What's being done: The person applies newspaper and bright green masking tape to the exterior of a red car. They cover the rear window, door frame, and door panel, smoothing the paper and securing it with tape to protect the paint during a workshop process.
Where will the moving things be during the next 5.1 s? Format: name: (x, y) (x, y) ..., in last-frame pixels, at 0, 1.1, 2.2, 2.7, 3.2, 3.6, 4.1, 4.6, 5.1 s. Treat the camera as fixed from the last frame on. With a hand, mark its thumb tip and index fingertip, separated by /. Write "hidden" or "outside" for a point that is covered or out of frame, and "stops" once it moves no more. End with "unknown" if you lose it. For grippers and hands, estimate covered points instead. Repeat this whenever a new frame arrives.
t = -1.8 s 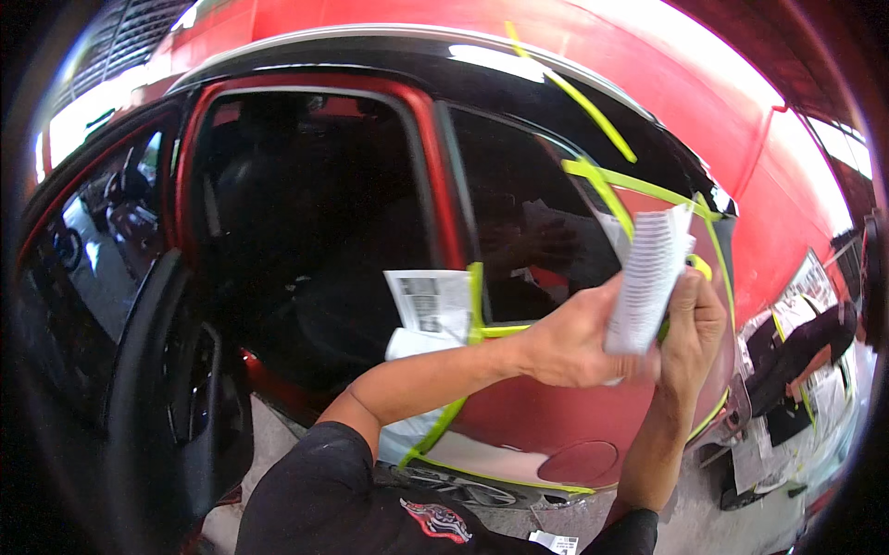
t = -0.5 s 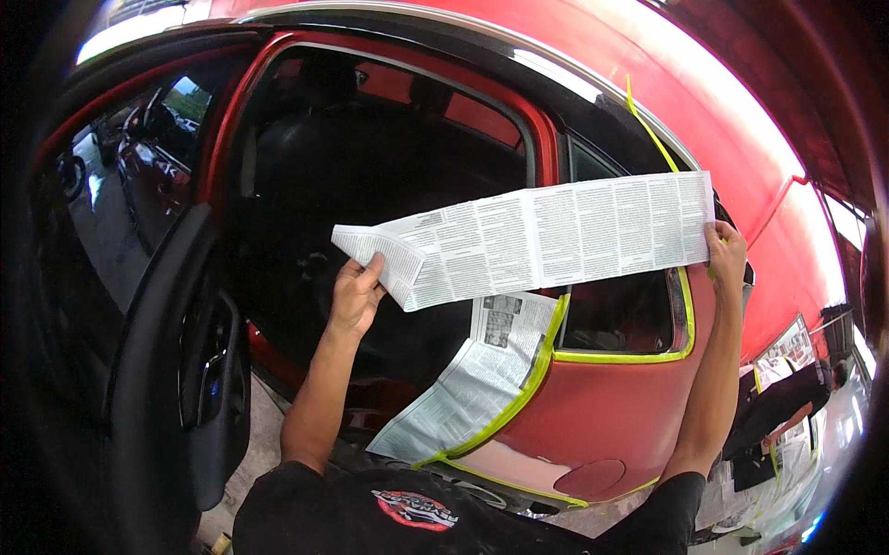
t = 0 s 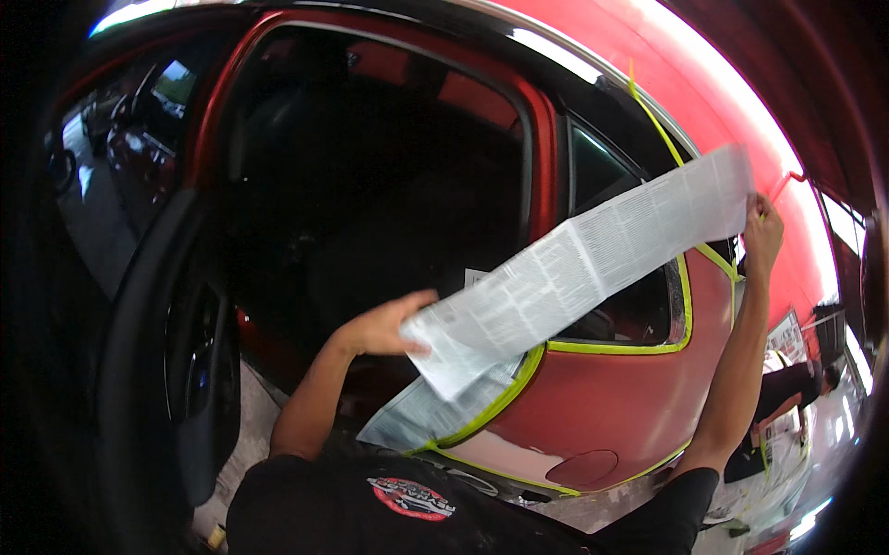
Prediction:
long newspaper strip: (583, 261) (570, 215) (559, 204) (557, 205) (554, 208) (556, 211) (568, 211) (577, 225) (578, 226)
bright green masking tape roll: hidden (635, 169) (617, 158) (641, 160) (636, 174) (641, 179) (640, 189) (641, 221) (638, 215)
left hand: (424, 351)/(433, 290) (591, 179)/(583, 118) (581, 91)/(573, 89) (562, 38)/(553, 36) (561, 46)/(552, 42) (564, 48)/(542, 36) (589, 168)/(590, 87) (595, 174)/(599, 96) (597, 263)/(630, 205)
right hand: (754, 194)/(755, 193) (618, 183)/(677, 170) (594, 171)/(616, 149) (652, 166)/(653, 169) (649, 172)/(656, 174) (659, 189)/(673, 182) (658, 191)/(665, 178) (634, 228)/(635, 212) (631, 227)/(634, 230)

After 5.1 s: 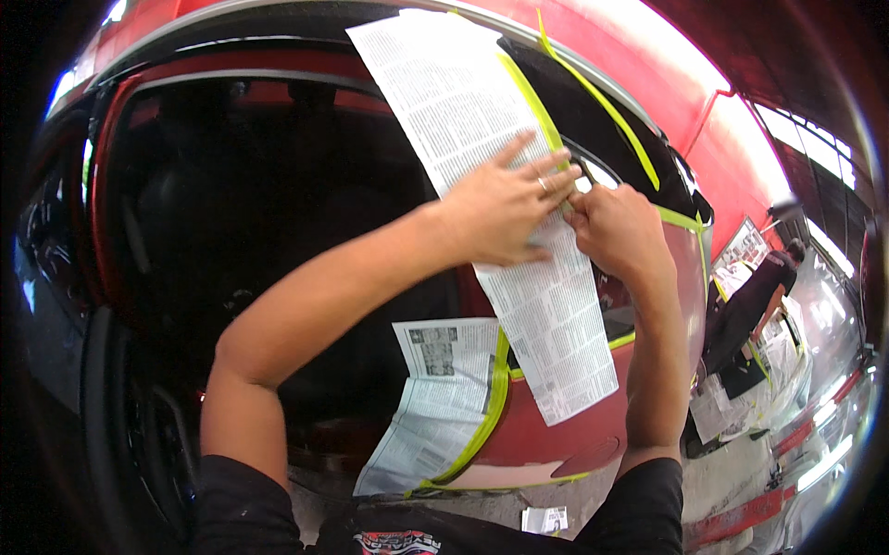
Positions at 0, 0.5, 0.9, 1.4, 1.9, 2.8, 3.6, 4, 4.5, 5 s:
long newspaper strip: (511, 229) (517, 238) (520, 230) (512, 229) (509, 253) (501, 238) (513, 240) (544, 288) (582, 382) (618, 497)
bright green masking tape roll: (583, 198) (621, 315) (618, 329) (614, 328) (622, 346) hidden hidden hidden hidden hidden
left hand: (545, 268)/(570, 187) (547, 287)/(562, 182) (545, 294)/(571, 194) (545, 295)/(573, 237) (575, 347)/(596, 295) (566, 369)/(593, 318) (624, 342)/(649, 307) (701, 424)/(700, 406) unknown
right hand: (577, 216)/(581, 216) (620, 327)/(629, 288) (615, 341)/(598, 307) (611, 337)/(595, 305) (623, 335)/(622, 320) (614, 383)/(626, 392) (642, 390)/(646, 397) (703, 421)/(703, 411) unknown

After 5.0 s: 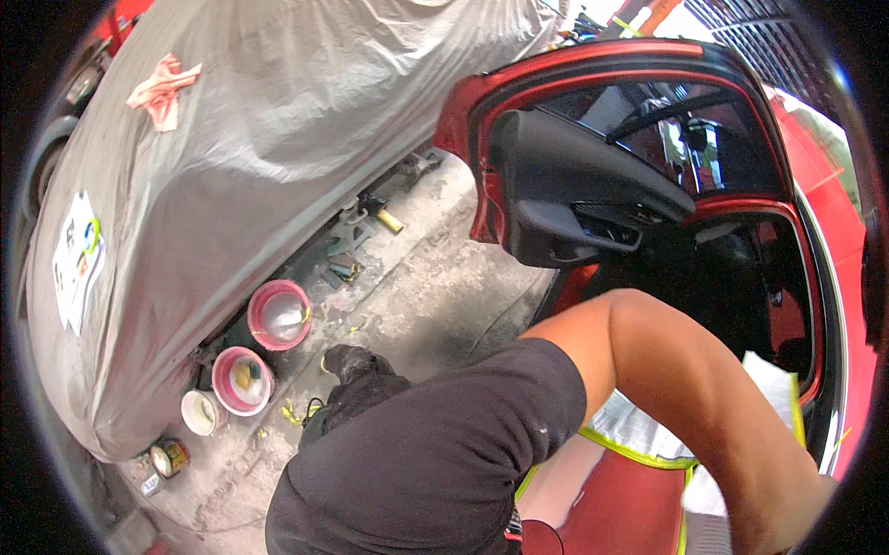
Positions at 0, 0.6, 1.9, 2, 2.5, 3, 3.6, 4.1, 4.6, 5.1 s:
long newspaper strip: (736, 451) (508, 280) (379, 210) (378, 203) (405, 137) (464, 142) (468, 138) (467, 136) (460, 135) (466, 129)
bright green masking tape roll: hidden (585, 249) (534, 131) (529, 124) (555, 33) (567, 7) (524, 25) (544, 13) (528, 11) (525, 16)
left hand: (765, 540)/(777, 517) (477, 256)/(491, 234) (491, 185)/(486, 156) (493, 176)/(493, 158) (484, 130)/(492, 119) (460, 133)/(455, 130) (454, 124)/(451, 122) (462, 121)/(460, 119) (459, 115)/(458, 116) (459, 109)/(462, 112)
right hand: (745, 551)/(759, 536) (596, 250)/(613, 231) (504, 177)/(501, 162) (503, 173)/(497, 157) (527, 86)/(533, 78) (564, 43)/(569, 40) (520, 61)/(521, 56) (540, 43)/(543, 39) (535, 46)/(535, 41) (531, 44)/(532, 42)

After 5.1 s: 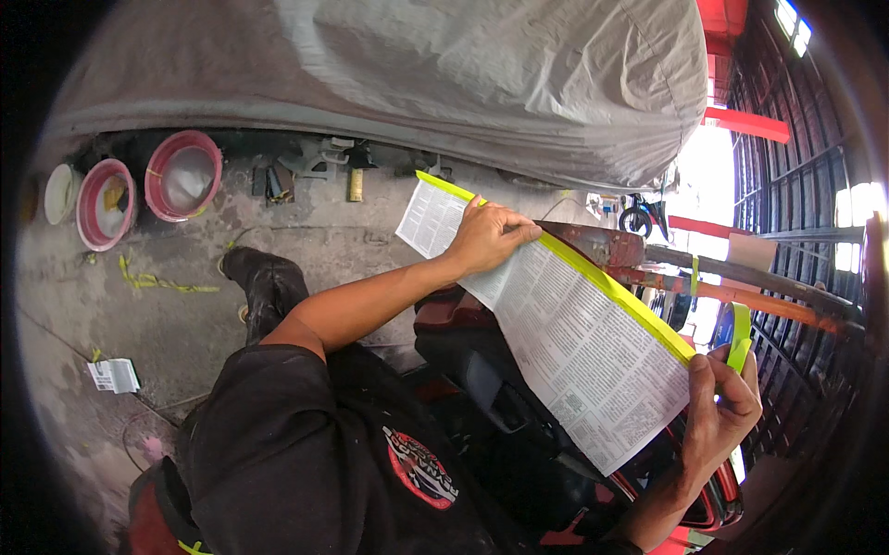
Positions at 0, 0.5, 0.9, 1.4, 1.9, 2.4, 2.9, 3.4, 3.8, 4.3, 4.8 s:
long newspaper strip: (525, 289) (524, 290) (514, 293) (520, 285) (517, 288) (506, 285) (510, 274) (523, 288) (546, 297) (559, 310) (568, 334)
bright green masking tape roll: (733, 340) (730, 343) (737, 346) (736, 343) (737, 343) (730, 353) (738, 351) (732, 366) (700, 395) (713, 402) (687, 415)
left hand: (540, 236)/(535, 234) (543, 236)/(533, 235) (543, 237)/(534, 239) (539, 225)/(515, 203) (540, 232)/(524, 205) (543, 235)/(514, 214) (498, 226)/(481, 219) (567, 263)/(578, 251) (559, 257)/(565, 249) (556, 274)/(580, 265) (568, 265)/(575, 259)
right hand: (697, 363)/(699, 360) (686, 372)/(692, 367) (691, 366)/(697, 363) (684, 365)/(693, 359) (686, 360)/(694, 357) (672, 373)/(682, 368) (688, 370)/(695, 363) (683, 379)/(692, 372) (642, 400)/(660, 397) (666, 385)/(676, 394) (645, 392)/(654, 406)

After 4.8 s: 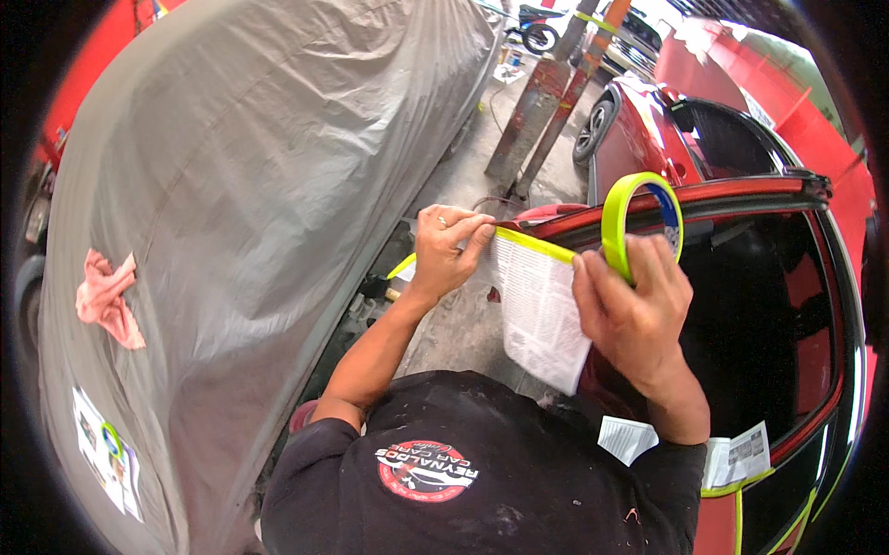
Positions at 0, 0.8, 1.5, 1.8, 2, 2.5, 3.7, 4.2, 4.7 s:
long newspaper strip: (521, 284) (524, 292) (524, 301) (523, 296) (524, 294) (534, 293) (544, 277) (556, 266) (559, 267)
bright green masking tape roll: (643, 226) (656, 235) (641, 279) (647, 272) (649, 271) (658, 265) (684, 280) (664, 305) (666, 287)
left hand: (490, 230)/(488, 222) (495, 229)/(501, 214) (494, 227)/(509, 216) (497, 229)/(508, 218) (500, 227)/(509, 219) (498, 224)/(510, 215) (530, 235)/(533, 224) (546, 230)/(552, 216) (570, 220)/(580, 203)
right hand: (587, 264)/(601, 267) (593, 258)/(607, 253) (582, 294)/(598, 285) (586, 287)/(602, 281) (590, 286)/(604, 277) (596, 279)/(612, 261) (608, 278)/(646, 246) (607, 310)/(616, 312) (616, 297)/(627, 299)

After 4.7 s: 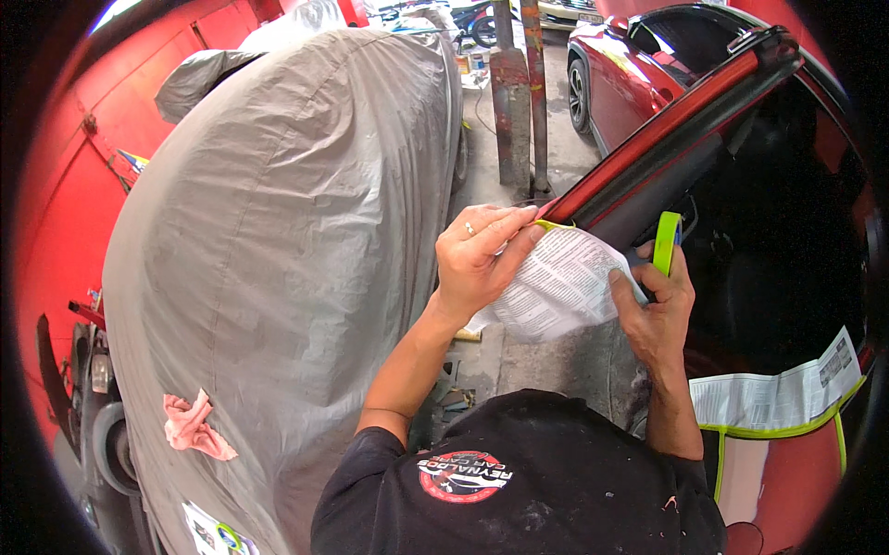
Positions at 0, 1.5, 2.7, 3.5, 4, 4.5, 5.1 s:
long newspaper strip: (542, 280) (518, 323) (576, 358) (590, 325) (589, 334) stops
bright green masking tape roll: (668, 246) (537, 231) (624, 354) (630, 346) (625, 344) (615, 349) (618, 345)
left hand: (531, 231)/(529, 213) (498, 285)/(493, 275) (536, 354)/(529, 345) (520, 353)/(533, 334) (545, 349)/(546, 332) (539, 336)/(534, 323) (534, 335)/(523, 322)
right hand: (618, 281)/(631, 277) (509, 286)/(520, 282) (577, 341)/(580, 324) (610, 341)/(616, 327) (603, 340)/(606, 327) (590, 349)/(587, 338) (593, 346)/(592, 335)

